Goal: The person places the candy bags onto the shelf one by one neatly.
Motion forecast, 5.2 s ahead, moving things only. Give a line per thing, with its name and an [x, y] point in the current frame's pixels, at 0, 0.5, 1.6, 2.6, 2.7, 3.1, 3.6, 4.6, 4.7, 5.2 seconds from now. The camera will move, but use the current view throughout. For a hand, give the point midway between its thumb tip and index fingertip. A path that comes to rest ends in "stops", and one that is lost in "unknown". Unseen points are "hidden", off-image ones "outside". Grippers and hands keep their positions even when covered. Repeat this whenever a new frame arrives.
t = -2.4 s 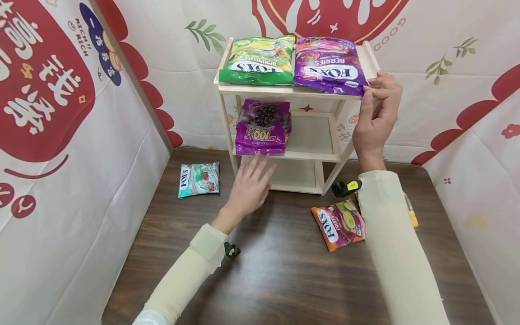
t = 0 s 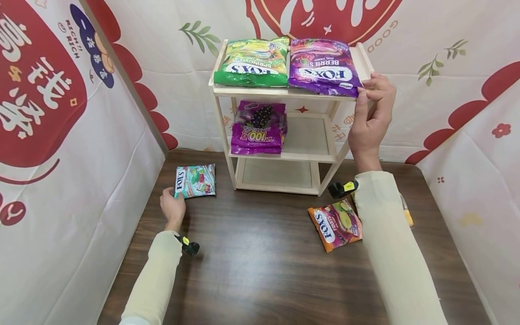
teal Fox's mint candy bag: [195, 181] [197, 181] [203, 180] [216, 193] [219, 194] [233, 197] [250, 202] [254, 229] stops
left hand: [184, 191] [190, 197] [204, 180] [226, 194] [229, 195] [247, 201] [267, 207] [254, 213] [253, 217] [251, 224]

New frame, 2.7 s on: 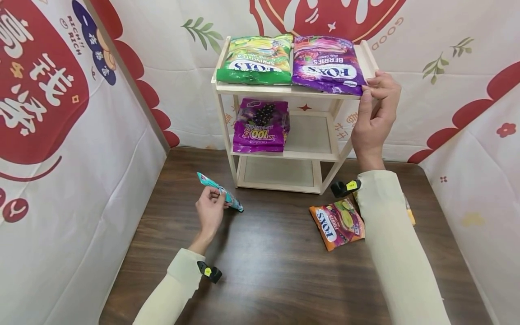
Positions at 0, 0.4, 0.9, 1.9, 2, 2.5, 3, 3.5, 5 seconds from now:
teal Fox's mint candy bag: [221, 192] [235, 196] [252, 201] [255, 227] [256, 227] [256, 228] [267, 226] [268, 226] [276, 226]
left hand: [231, 193] [249, 199] [269, 206] [256, 212] [255, 215] [253, 223] [264, 228] [264, 223] [269, 215]

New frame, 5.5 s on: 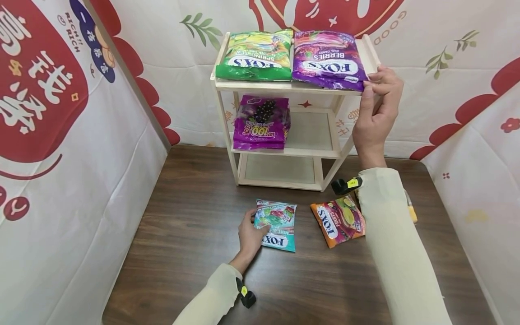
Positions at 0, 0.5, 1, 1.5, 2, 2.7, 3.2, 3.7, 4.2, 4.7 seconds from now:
teal Fox's mint candy bag: [275, 225] [278, 225] [279, 224] [285, 217] [293, 212] [303, 189] [308, 177] [312, 168] [313, 165] [315, 165]
left hand: [271, 217] [272, 216] [277, 214] [281, 207] [289, 201] [297, 176] [302, 163] [307, 153] [311, 158] [313, 157]

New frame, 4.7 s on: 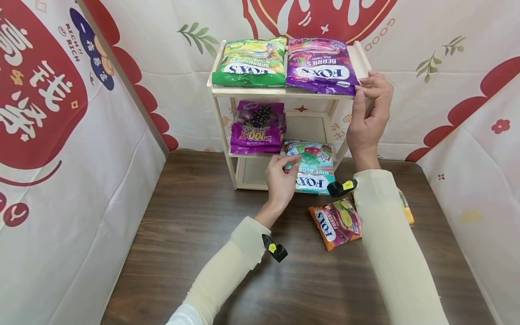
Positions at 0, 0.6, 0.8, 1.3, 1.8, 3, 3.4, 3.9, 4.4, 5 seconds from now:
teal Fox's mint candy bag: [310, 167] [313, 162] [312, 162] [314, 162] [313, 161] [310, 147] [310, 147] [309, 141] [307, 137] [308, 137]
left hand: [309, 160] [321, 158] [328, 168] [331, 177] [332, 178] [328, 166] [332, 175] [331, 169] [332, 162] [330, 160]

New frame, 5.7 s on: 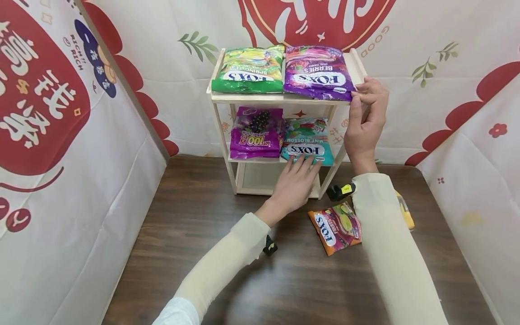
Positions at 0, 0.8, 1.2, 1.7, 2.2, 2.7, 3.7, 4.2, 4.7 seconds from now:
left hand: [325, 171] [290, 176] [244, 148] [231, 96] [240, 97] [237, 95] [243, 97] stops
right hand: [364, 96] [362, 97] [362, 96] [362, 96] [361, 97] [361, 96] [385, 196] [369, 235] [364, 238]

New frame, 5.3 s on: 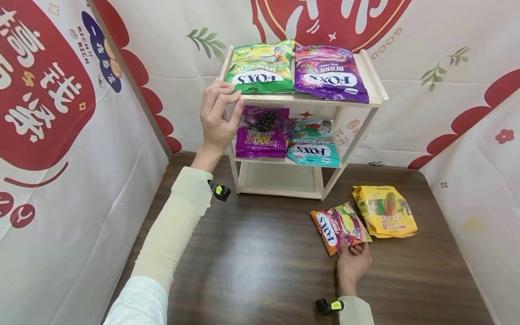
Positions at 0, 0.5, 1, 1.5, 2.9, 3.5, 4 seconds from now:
orange Fox's fruits candy bag: [340, 228] [340, 227] [339, 227] [339, 228] [322, 232] [309, 231] [294, 232]
right hand: [365, 242] [363, 235] [361, 233] [363, 236] [350, 234] [335, 229] [319, 230]

